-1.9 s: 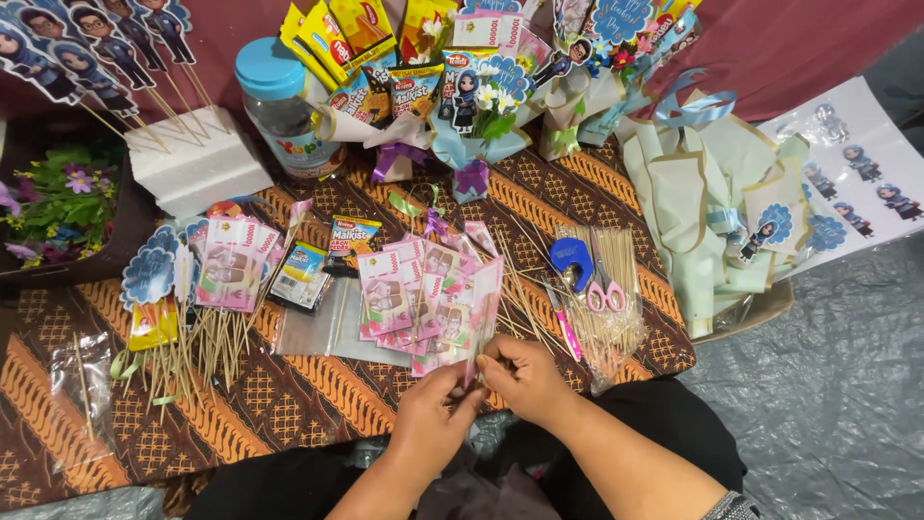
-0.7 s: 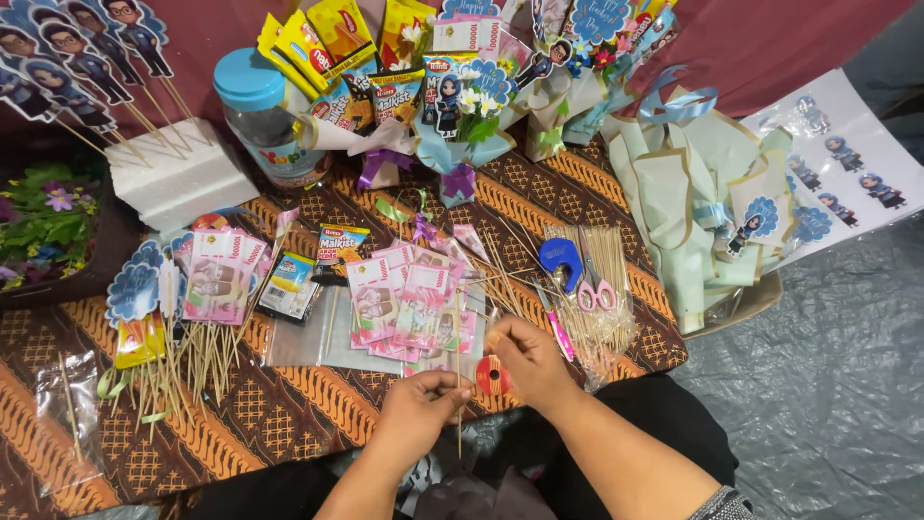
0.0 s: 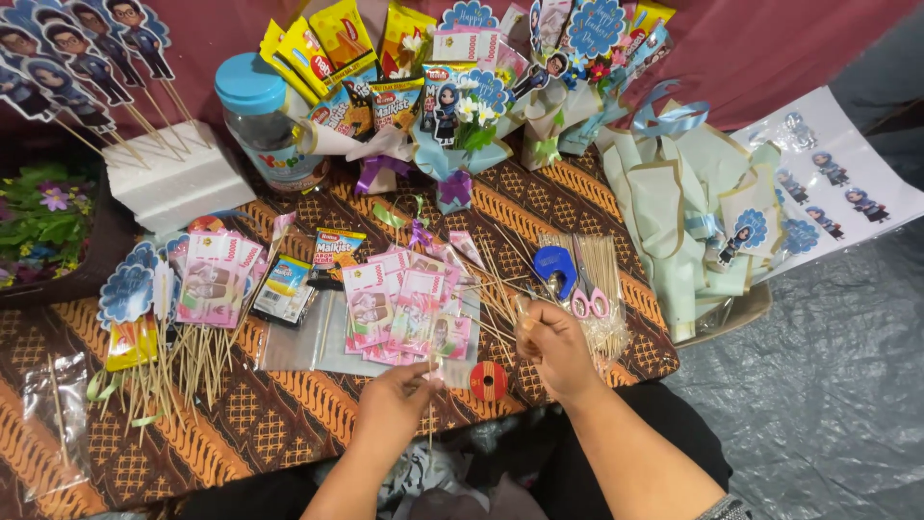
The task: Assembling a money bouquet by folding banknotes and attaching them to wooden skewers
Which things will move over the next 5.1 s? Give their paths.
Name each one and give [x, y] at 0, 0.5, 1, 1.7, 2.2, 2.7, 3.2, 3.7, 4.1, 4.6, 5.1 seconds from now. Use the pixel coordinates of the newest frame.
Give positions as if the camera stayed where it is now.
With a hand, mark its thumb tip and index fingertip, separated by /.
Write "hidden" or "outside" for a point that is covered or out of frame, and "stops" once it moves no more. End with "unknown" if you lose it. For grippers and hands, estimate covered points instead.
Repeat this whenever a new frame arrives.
wooden skewer: [432, 390] [472, 327] hidden hidden hidden hidden hidden hidden hidden hidden hidden
pink banknote on a skewer: [211, 279] [211, 279] [211, 279] [211, 279] [211, 279] [211, 279] [211, 279] [211, 279] [211, 279] [323, 265] [431, 293]
left hand: [439, 381]/[433, 365] [476, 356]/[476, 349] [470, 396]/[463, 360] [441, 403]/[476, 379] [444, 429]/[481, 360] [433, 413]/[459, 362] [424, 375]/[446, 364] [310, 345]/[313, 331] [202, 359]/[193, 352] [347, 358]/[353, 350] [441, 379]/[407, 333]
right hand: [523, 317]/[537, 349] [480, 365]/[487, 376] [473, 328]/[469, 369] [465, 369]/[478, 377] [475, 349]/[464, 343] [458, 363]/[457, 365] [463, 366]/[466, 373] [463, 353]/[477, 356] [459, 355]/[472, 365] [457, 351]/[454, 376] [444, 373]/[448, 385]

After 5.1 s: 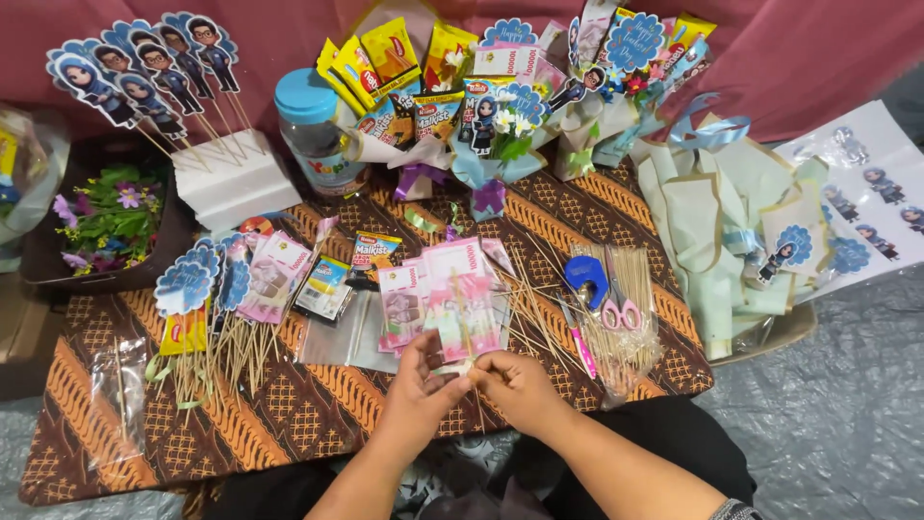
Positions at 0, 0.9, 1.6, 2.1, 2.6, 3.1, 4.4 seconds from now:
wooden skewer: hidden [494, 325] [510, 356] [497, 352] [467, 328] [486, 344] hidden
pink banknote on a skewer: [462, 296] [448, 315] stops
left hand: [470, 379]/[437, 334] [490, 379]/[495, 342] [483, 390]/[483, 381] [480, 408]/[485, 406] [449, 375]/[446, 375] [480, 372]/[484, 361] [481, 392]/[481, 362]
right hand: [472, 375]/[476, 386] [495, 358]/[492, 370] [509, 359]/[515, 373] [525, 334]/[513, 327] [527, 347]/[539, 374] [482, 383]/[490, 389] [483, 377]/[479, 367]

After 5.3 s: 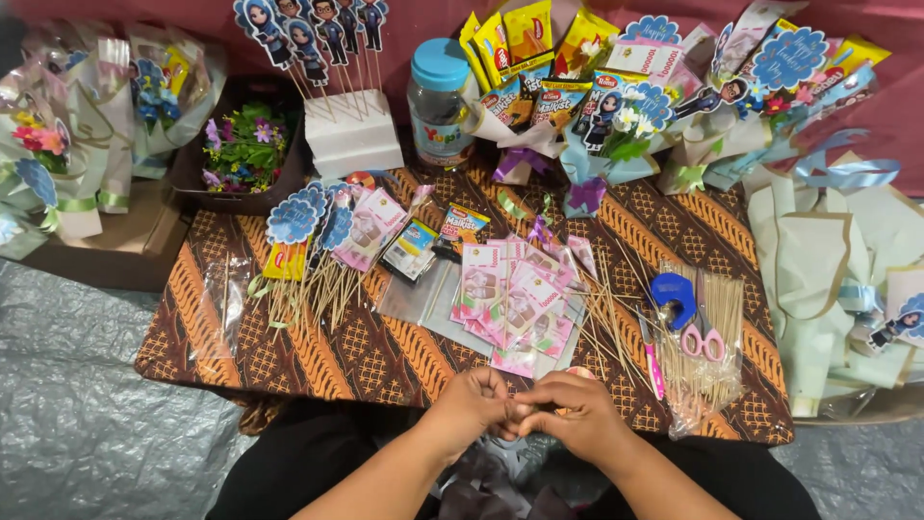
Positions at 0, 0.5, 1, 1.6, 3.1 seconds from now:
left hand: [525, 404]/[502, 402] [341, 303]/[349, 292] [354, 318]/[357, 313] [332, 307]/[337, 301] [553, 315]/[541, 291]
right hand: [518, 427]/[517, 398] [504, 468]/[503, 459] [510, 430]/[517, 435] [568, 462]/[551, 451] [653, 373]/[634, 365]

